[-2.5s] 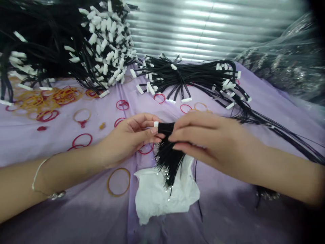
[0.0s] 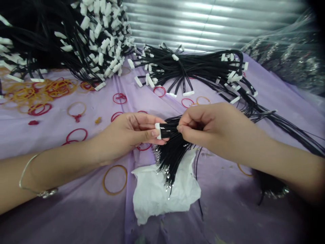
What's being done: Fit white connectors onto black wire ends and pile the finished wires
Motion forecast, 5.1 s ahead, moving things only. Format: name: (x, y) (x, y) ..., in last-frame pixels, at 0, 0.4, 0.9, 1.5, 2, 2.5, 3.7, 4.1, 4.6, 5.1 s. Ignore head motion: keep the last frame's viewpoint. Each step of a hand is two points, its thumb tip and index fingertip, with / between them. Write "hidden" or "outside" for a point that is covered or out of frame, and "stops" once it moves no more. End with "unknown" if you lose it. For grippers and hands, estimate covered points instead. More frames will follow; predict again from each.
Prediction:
black wire harness with white connector: (158, 131) (159, 131) (158, 132) (160, 133) (159, 134) (160, 134) (159, 135) (159, 129) (155, 124) (155, 124)
left hand: (165, 134)/(171, 127) (166, 134)/(170, 128) (166, 135)/(169, 129) (166, 136)/(171, 129) (166, 136)/(171, 129) (166, 137)/(169, 130) (168, 140)/(171, 132) (166, 132)/(169, 127) (162, 126)/(164, 120) (161, 125)/(165, 120)
right hand: (184, 132)/(187, 139) (181, 133)/(183, 141) (173, 132)/(176, 140) (178, 134)/(179, 140) (177, 134)/(178, 140) (177, 135)/(178, 142) (171, 135)/(177, 142) (174, 131)/(173, 132) (171, 153)/(170, 155) (171, 144)/(165, 150)

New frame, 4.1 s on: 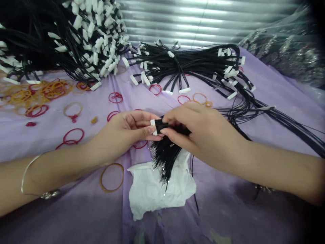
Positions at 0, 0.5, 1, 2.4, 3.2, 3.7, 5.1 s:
left hand: (161, 130)/(163, 124) (157, 123)/(158, 118) (156, 123)/(159, 117) (159, 128)/(162, 121) (159, 130)/(163, 123) (159, 129)/(162, 123) (158, 125)/(161, 120)
right hand: (168, 128)/(168, 129) (166, 150)/(166, 153) (165, 142)/(160, 147) (175, 132)/(176, 138) (172, 131)/(174, 138) (172, 130)/(173, 137) (170, 132)/(165, 129)

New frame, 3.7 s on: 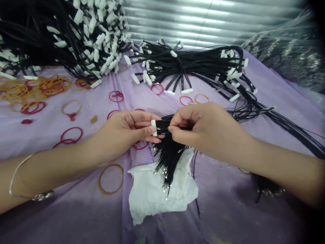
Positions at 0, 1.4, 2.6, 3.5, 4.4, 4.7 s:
right hand: (174, 132)/(175, 138) (173, 134)/(167, 130) (165, 135)/(169, 137) (181, 146)/(182, 145) (173, 125)/(174, 130) (168, 128)/(169, 132)

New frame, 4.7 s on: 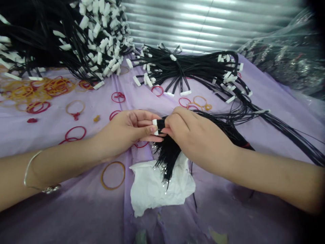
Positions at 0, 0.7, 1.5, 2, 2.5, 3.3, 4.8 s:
black wire harness with white connector: (155, 127) (152, 122) (152, 122) (152, 122) (153, 125) (152, 125) (270, 79)
left hand: (163, 129)/(164, 123) (157, 124)/(162, 118) (156, 125)/(161, 119) (156, 125)/(160, 119) (159, 126)/(163, 122) (160, 127)/(164, 122) (202, 124)/(188, 96)
right hand: (167, 127)/(168, 131) (170, 149)/(168, 151) (164, 150)/(166, 155) (168, 142)/(169, 146) (170, 130)/(176, 135) (168, 128)/(173, 134) (245, 92)/(235, 101)

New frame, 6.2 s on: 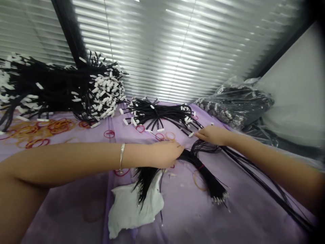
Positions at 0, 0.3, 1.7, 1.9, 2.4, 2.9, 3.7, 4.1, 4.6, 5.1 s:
black wire harness with white connector: (191, 135) (187, 119) (192, 126) stops
partly wired harness with white connector: hidden hidden (133, 137) (134, 127) (127, 126) (134, 135) (142, 152) (141, 148) (139, 142) (140, 142)
small bunch of black wires with white connectors: hidden hidden (166, 108) (170, 105) (163, 117) stops
right hand: (194, 136)/(202, 143) (187, 118)/(190, 123) (188, 105)/(194, 112) (189, 103)/(194, 111) (158, 146)/(159, 145) (156, 140)/(152, 139) (156, 149)/(155, 155) (152, 149)/(151, 150) (150, 165)/(149, 169) (151, 157)/(151, 159)

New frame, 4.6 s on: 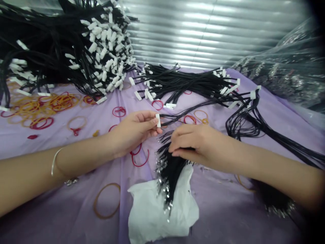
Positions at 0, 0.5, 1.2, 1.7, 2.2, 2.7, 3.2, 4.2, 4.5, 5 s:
partly wired harness with white connector: (158, 121) (159, 120) (163, 130) (165, 133) (165, 135) (165, 135) (165, 134) (165, 135) (165, 136) (165, 137)
left hand: (162, 122)/(164, 121) (163, 122)/(164, 121) (170, 132)/(173, 131) (170, 134)/(175, 135) (170, 137)/(175, 139) (169, 137)/(174, 137) (171, 135)/(175, 138) (169, 136)/(174, 138) (169, 139)/(174, 140) (171, 140)/(176, 141)
right hand: (175, 153)/(173, 158) (174, 141)/(173, 143) (179, 135)/(182, 142) (182, 133)/(187, 141) (180, 134)/(186, 143) (180, 135)/(183, 142) (177, 135)/(181, 144) (178, 134)/(180, 142) (175, 135)/(176, 142) (173, 136)/(176, 143)

